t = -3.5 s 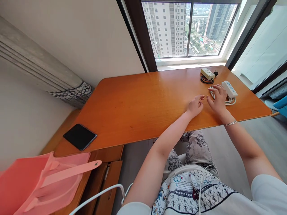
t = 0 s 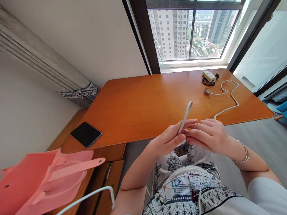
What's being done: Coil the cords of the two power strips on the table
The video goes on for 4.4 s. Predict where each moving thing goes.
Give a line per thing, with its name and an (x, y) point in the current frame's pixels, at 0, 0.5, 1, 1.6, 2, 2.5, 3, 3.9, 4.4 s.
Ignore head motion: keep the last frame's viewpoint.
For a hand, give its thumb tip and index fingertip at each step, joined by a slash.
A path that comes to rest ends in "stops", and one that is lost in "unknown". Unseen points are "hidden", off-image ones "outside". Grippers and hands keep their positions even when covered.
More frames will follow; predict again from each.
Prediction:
white power strip with blue sockets and white cord: (185, 142) (172, 167) (181, 139) (183, 153) (182, 168) (184, 155) (183, 150) (180, 156) (182, 152)
left hand: (186, 136)/(198, 121) (182, 151)/(181, 158) (158, 115)/(162, 118) (191, 136)/(191, 142) (178, 128)/(184, 134) (179, 123)/(189, 129) (176, 121)/(181, 120) (179, 119)/(180, 127) (176, 114)/(179, 123)
right hand: (188, 137)/(187, 136) (194, 136)/(188, 116) (193, 132)/(187, 123) (185, 144)/(186, 128) (188, 125)/(184, 107) (197, 123)/(188, 116) (196, 121)/(190, 118) (191, 118)/(191, 120) (199, 115)/(189, 110)

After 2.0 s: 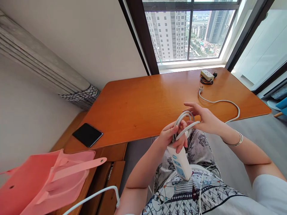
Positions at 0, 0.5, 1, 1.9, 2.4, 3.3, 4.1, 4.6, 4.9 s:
white power strip with blue sockets and white cord: (180, 162) (182, 151) (181, 146) (179, 152) (181, 148) (185, 149) (184, 148) (183, 143) (182, 145)
left hand: (177, 125)/(182, 131) (177, 121)/(187, 127) (175, 119)/(179, 118) (177, 116)/(179, 125) (174, 112)/(177, 121) (173, 113)/(182, 124) (170, 110)/(173, 127) (157, 109)/(163, 125) (160, 112)/(164, 129)
right hand: (187, 122)/(182, 105) (196, 121)/(186, 115) (194, 119)/(189, 116) (189, 115)/(189, 118) (197, 113)/(187, 109) (195, 105)/(191, 103) (194, 108)/(189, 108) (196, 111)/(188, 109) (199, 110)/(194, 105)

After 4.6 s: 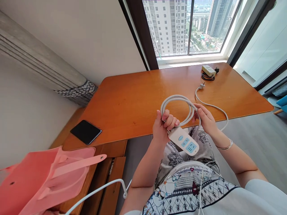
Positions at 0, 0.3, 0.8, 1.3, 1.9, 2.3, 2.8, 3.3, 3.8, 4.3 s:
white power strip with blue sockets and white cord: (184, 141) (182, 142) (184, 134) (183, 132) (190, 142) (186, 141) (178, 148) (177, 161) (173, 168) (181, 134)
left hand: (157, 106)/(163, 122) (160, 109)/(164, 127) (158, 116)/(165, 126) (162, 124)/(171, 128) (203, 141)/(194, 140) (199, 128)/(191, 125) (190, 121)/(188, 133) (187, 122)/(185, 137) (156, 119)/(161, 130) (151, 121)/(160, 126)
right hand: (197, 108)/(189, 106) (200, 107)/(195, 102) (185, 121)/(181, 114) (189, 122)/(184, 113) (189, 133)/(185, 132) (193, 134)/(188, 135) (188, 132)/(185, 122) (185, 138)/(189, 123) (200, 105)/(193, 107) (194, 117)/(188, 107)

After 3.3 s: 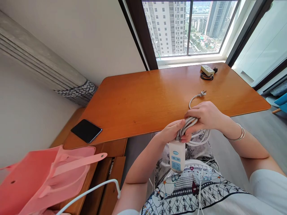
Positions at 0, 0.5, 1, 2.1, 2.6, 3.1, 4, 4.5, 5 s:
white power strip with blue sockets and white cord: (177, 156) (172, 163) (181, 132) (172, 162) (174, 159) (175, 149) (176, 142) (175, 148) (183, 145)
left hand: (186, 119)/(184, 134) (156, 116)/(161, 128) (151, 117)/(160, 123) (178, 130)/(179, 137) (173, 124)/(173, 131) (176, 115)/(174, 124) (177, 113)/(176, 124) (165, 113)/(168, 120) (174, 119)/(179, 127)
right hand: (184, 134)/(188, 121) (199, 103)/(192, 105) (193, 115)/(187, 106) (186, 118)/(186, 120) (185, 114)/(186, 117) (190, 126)/(182, 108) (197, 120)/(196, 116) (198, 113)/(196, 108) (201, 104)/(189, 111)

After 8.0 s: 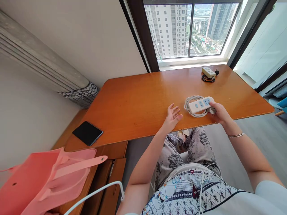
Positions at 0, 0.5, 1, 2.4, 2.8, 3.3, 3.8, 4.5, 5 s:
white power strip with blue sockets and white cord: (201, 105) (228, 91) stops
left hand: (183, 114)/(176, 106) (177, 115)/(175, 112) (177, 115)/(176, 113) (176, 116)/(176, 115) stops
right hand: (208, 101)/(206, 104) (235, 89)/(236, 92) (238, 87)/(243, 83) (181, 106)/(179, 101) stops

